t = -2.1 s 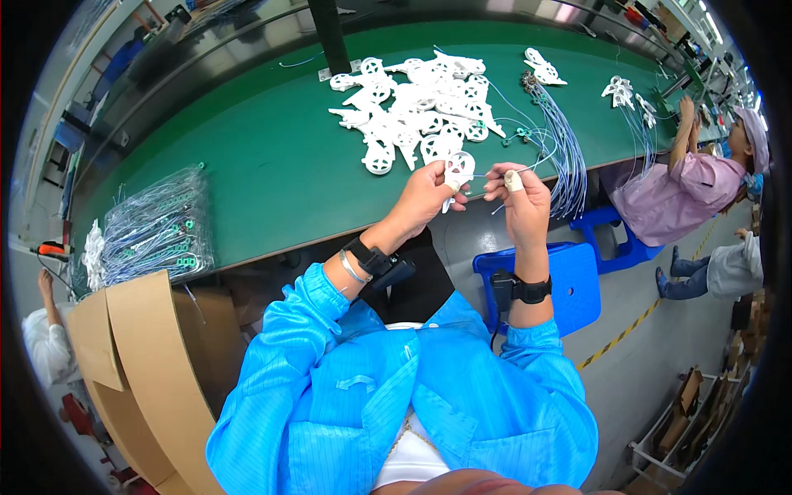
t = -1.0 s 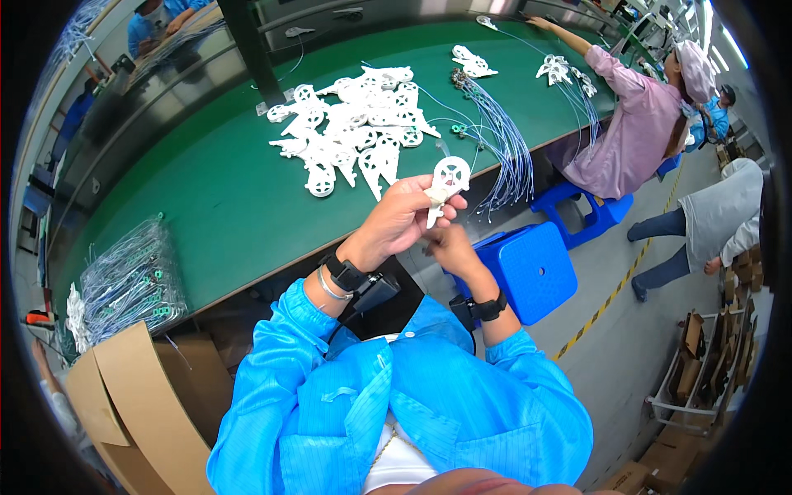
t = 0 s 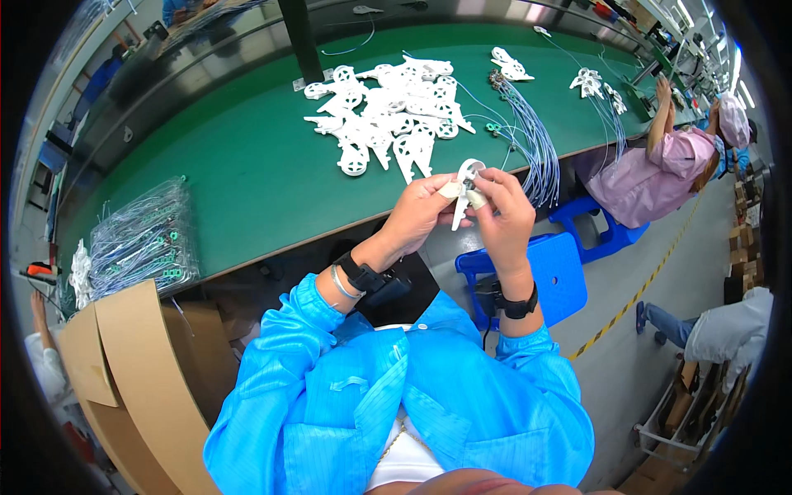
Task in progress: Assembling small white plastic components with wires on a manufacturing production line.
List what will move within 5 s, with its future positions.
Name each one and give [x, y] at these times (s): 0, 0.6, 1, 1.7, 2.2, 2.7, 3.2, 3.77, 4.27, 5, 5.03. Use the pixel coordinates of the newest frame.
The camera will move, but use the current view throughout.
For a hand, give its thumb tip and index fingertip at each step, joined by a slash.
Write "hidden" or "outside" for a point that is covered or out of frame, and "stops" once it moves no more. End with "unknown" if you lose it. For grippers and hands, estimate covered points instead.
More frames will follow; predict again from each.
white plastic wheel housing: [467, 183] [455, 185] [461, 182] [458, 184] [436, 183] [430, 185] [426, 196] [423, 195] [419, 202] stops
thin blue wire with end fitting: [453, 230] [427, 243] [458, 221] hidden hidden [443, 197] [419, 249] [416, 254] [437, 236] [444, 244] [446, 246]
left hand: [461, 189]/[477, 183] [451, 195]/[461, 173] [459, 206]/[463, 171] [449, 212]/[462, 178] [439, 204]/[447, 178] [425, 191]/[436, 178] [428, 191]/[434, 191] [424, 190]/[434, 188] [414, 190]/[432, 190] [425, 192]/[437, 200] [426, 193]/[437, 200]
right hand: [477, 202]/[478, 184] [467, 207]/[472, 189] [468, 196]/[472, 179] [463, 197]/[461, 181] [441, 189]/[439, 183] [458, 188]/[457, 170] [441, 194]/[436, 177] [442, 206]/[437, 185] [438, 204]/[426, 189] [444, 196]/[440, 178] [441, 196]/[437, 180]

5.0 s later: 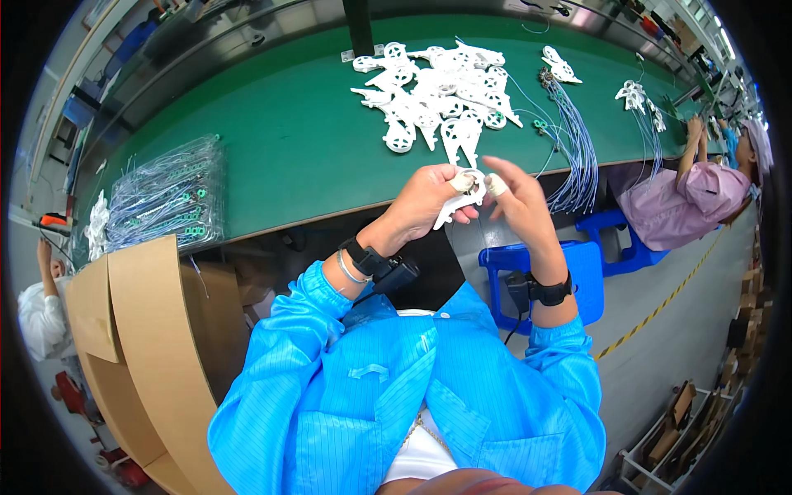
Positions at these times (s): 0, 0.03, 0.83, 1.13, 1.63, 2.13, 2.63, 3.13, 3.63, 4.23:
white plastic wheel housing: [465, 192] [465, 192] [462, 185] [463, 179] [464, 172] [447, 175] [444, 172] [434, 184] [424, 186] [416, 188]
thin blue wire with end fitting: [484, 233] [485, 235] hidden hidden hidden hidden hidden hidden hidden [441, 208]
left hand: [473, 177]/[482, 188] [473, 179]/[482, 188] [454, 179]/[472, 173] [457, 190]/[469, 170] [458, 192]/[461, 163] [439, 184]/[448, 161] [437, 177]/[443, 159] [436, 203]/[437, 165] [424, 203]/[427, 162] [403, 181]/[424, 163]
right hand: [490, 185]/[487, 166] [487, 184]/[483, 168] [470, 203]/[480, 183] [468, 195]/[476, 181] [462, 188]/[465, 176] [456, 186]/[457, 169] [457, 186]/[453, 167] [444, 193]/[441, 182] [430, 194]/[424, 181] [453, 178]/[447, 161]

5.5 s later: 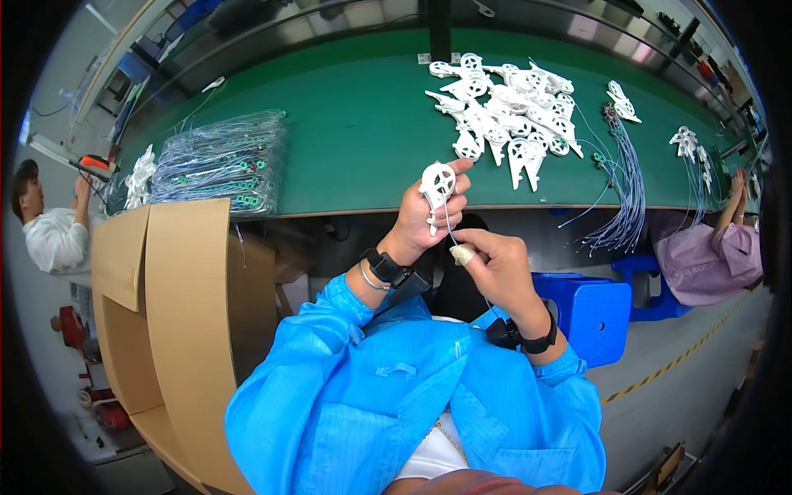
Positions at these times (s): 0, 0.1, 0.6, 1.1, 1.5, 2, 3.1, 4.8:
white plastic wheel housing: [437, 187] [434, 186] [433, 176] [330, 1] [384, 1] stops
thin blue wire with end fitting: [449, 230] [444, 233] [434, 239] [377, 101] [417, 30] stops
white plastic wheel housing: hidden hidden hidden hidden hidden [498, 95] [566, 176] [540, 188]
thin blue wire with end fitting: hidden hidden hidden hidden [587, 121] [589, 122] [619, 122] [573, 164]
left hand: [437, 169]/[469, 166] [436, 168]/[469, 169] [428, 160]/[461, 168] [318, 9]/[318, 7] [442, 45]/[438, 36] [479, 93]/[491, 84] [586, 177]/[587, 135] [542, 199]/[548, 195]
right hand: [458, 257]/[458, 239] [453, 261]/[451, 242] [442, 260]/[440, 240] [512, 247]/[510, 236] [576, 214]/[577, 204] [596, 173]/[599, 164] [654, 108]/[645, 101] [561, 200]/[557, 191]

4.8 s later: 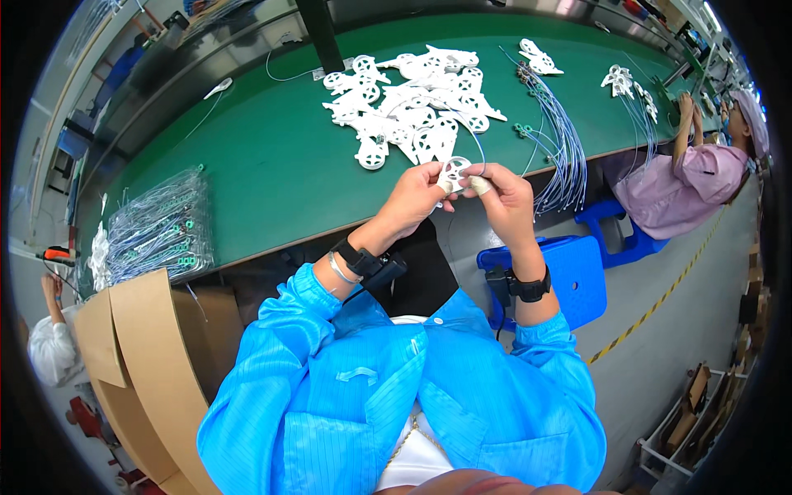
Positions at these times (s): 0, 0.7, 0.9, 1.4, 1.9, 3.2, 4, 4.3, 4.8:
white plastic wheel housing: [453, 176] [462, 165] [464, 171] [456, 118] [478, 156] [478, 167] [468, 179] [466, 178] [454, 192]
thin blue wire with end fitting: [478, 142] [466, 132] [461, 145] [461, 194] [451, 223] hidden [443, 230] [440, 233] [440, 241]
left hand: [458, 186]/[466, 179] [465, 171]/[469, 169] [465, 175]/[471, 178] [458, 138]/[472, 127] [479, 164]/[485, 160] [471, 191]/[480, 156] [461, 181]/[472, 161] [462, 198]/[473, 159] [451, 205]/[468, 173]
right hand: [477, 182]/[471, 174] [466, 195]/[454, 187] [468, 191]/[457, 189] [462, 260]/[467, 261] [507, 191]/[514, 174] [482, 184]/[485, 169] [480, 187]/[479, 170] [474, 192]/[476, 179] [463, 202]/[461, 189]

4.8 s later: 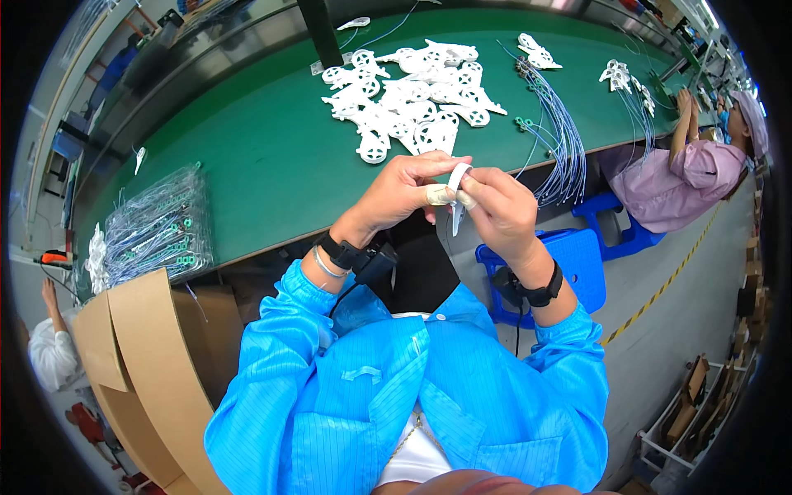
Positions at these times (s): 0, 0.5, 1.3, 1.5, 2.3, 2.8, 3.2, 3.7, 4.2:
white plastic wheel housing: [458, 186] [460, 178] [456, 188] [452, 198] [451, 179] [449, 203] [442, 213] [442, 175] [415, 176]
thin blue wire with end fitting: [447, 235] [435, 231] [461, 246] [451, 254] [465, 229] [456, 243] [455, 244] [445, 232] [432, 195]
left hand: [456, 199]/[471, 167] [453, 183]/[469, 157] [445, 174]/[463, 186] [443, 176]/[457, 195] [438, 168]/[459, 176] [447, 186]/[463, 191] [450, 184]/[461, 203] [430, 167]/[449, 160] [419, 175]/[439, 166]
right hand: [467, 196]/[466, 182] [471, 188]/[471, 169] [469, 180]/[463, 165] [469, 191]/[460, 178] [483, 193]/[483, 175] [470, 197]/[462, 182] [475, 213]/[462, 200] [462, 202]/[457, 193] [446, 226]/[440, 200]

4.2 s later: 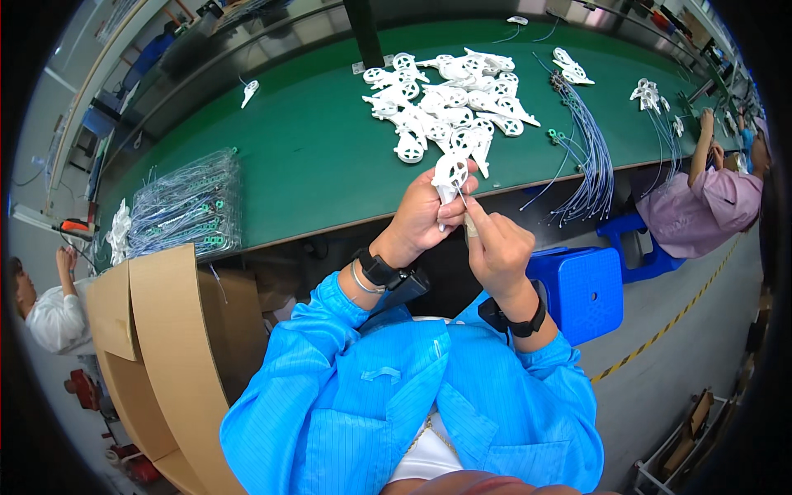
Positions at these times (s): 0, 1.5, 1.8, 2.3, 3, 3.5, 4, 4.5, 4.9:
white plastic wheel housing: [449, 177] [305, 58] stops
thin blue wire with end fitting: [463, 198] [303, 48] stops
left hand: [454, 176]/[474, 169] [382, 77]/[386, 69] [347, 105]/[344, 98] [380, 12]/[387, 12] outside outside outside outside outside
right hand: [476, 227]/[473, 201] [504, 174]/[496, 168] [527, 60]/[507, 43] outside unknown

